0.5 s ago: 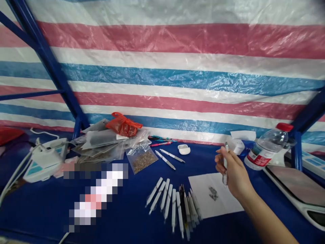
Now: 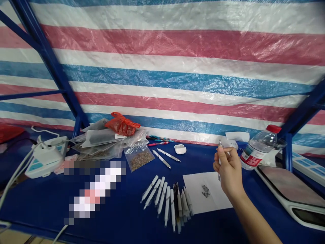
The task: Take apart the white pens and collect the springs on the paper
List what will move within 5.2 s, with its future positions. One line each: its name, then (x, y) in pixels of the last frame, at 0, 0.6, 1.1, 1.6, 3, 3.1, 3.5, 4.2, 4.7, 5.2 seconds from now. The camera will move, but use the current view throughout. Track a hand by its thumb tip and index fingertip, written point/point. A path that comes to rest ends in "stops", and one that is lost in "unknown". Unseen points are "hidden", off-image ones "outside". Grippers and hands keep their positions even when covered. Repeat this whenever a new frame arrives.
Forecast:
white pen (barrel): (220, 161) (213, 165) (199, 161) (191, 164) (189, 162) (190, 162) (189, 161) (183, 164) stops
gray pen grip with metal tip: hidden hidden hidden hidden hidden hidden hidden (208, 153) (199, 166) (208, 182)
right hand: (218, 145)/(221, 155) (218, 147)/(204, 153) (200, 152)/(195, 152) (192, 158)/(194, 155) (197, 160)/(198, 147) (196, 158)/(198, 149) (197, 158)/(199, 148) (213, 149)/(218, 146) (198, 155)/(199, 157) (203, 189)/(207, 191)

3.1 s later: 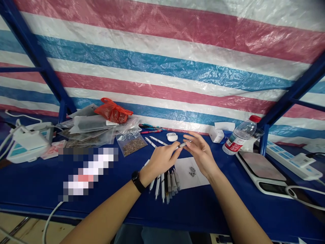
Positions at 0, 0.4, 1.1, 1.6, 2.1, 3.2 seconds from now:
white pen (barrel): (180, 146) (179, 146) (174, 149) stops
gray pen grip with metal tip: hidden hidden (197, 138) (188, 149) (195, 164) (190, 162)
right hand: (186, 142)/(188, 135) (186, 142)/(189, 134) (201, 134)/(206, 132) (188, 139)/(189, 142) (190, 169)/(194, 171) (183, 155)/(185, 156)

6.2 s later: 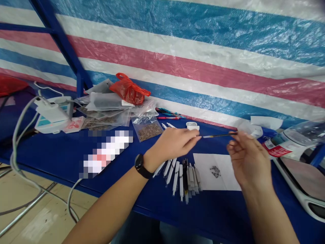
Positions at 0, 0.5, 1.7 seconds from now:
white pen (barrel): (193, 139) (166, 132) hidden
black ink refill: (219, 136) (186, 165) hidden
left hand: (199, 138)/(195, 139) (171, 128)/(164, 138) (158, 171)/(170, 155)
right hand: (236, 131)/(240, 138) (180, 162)/(186, 167) (166, 180)/(169, 157)

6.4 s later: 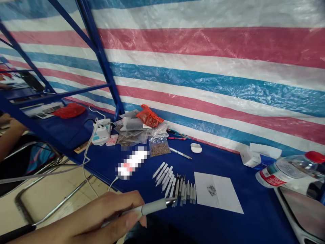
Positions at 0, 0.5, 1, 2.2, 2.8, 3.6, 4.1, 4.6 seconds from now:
white pen (barrel): hidden hidden (201, 227) (211, 181) (201, 162) (196, 166) (193, 164) (192, 164)
gray pen grip with metal tip: hidden hidden hidden hidden hidden (210, 165) (228, 162) (226, 165)
black ink refill: hidden hidden hidden hidden hidden (201, 165) (207, 163) (204, 163)

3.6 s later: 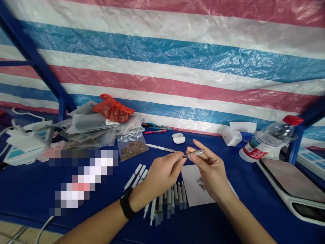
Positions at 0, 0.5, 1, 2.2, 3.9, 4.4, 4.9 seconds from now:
gray pen grip with metal tip: (196, 153) (217, 144) (214, 148) (198, 156) (172, 172) (171, 171) (179, 175)
black ink refill: (185, 156) (193, 151) (189, 153) (189, 156) hidden hidden hidden
right hand: (190, 154)/(192, 141) (215, 140)/(216, 138) (207, 147)/(211, 148) (194, 153)/(195, 155) (161, 167)/(168, 178) (161, 166)/(166, 172) (169, 173)/(173, 166)

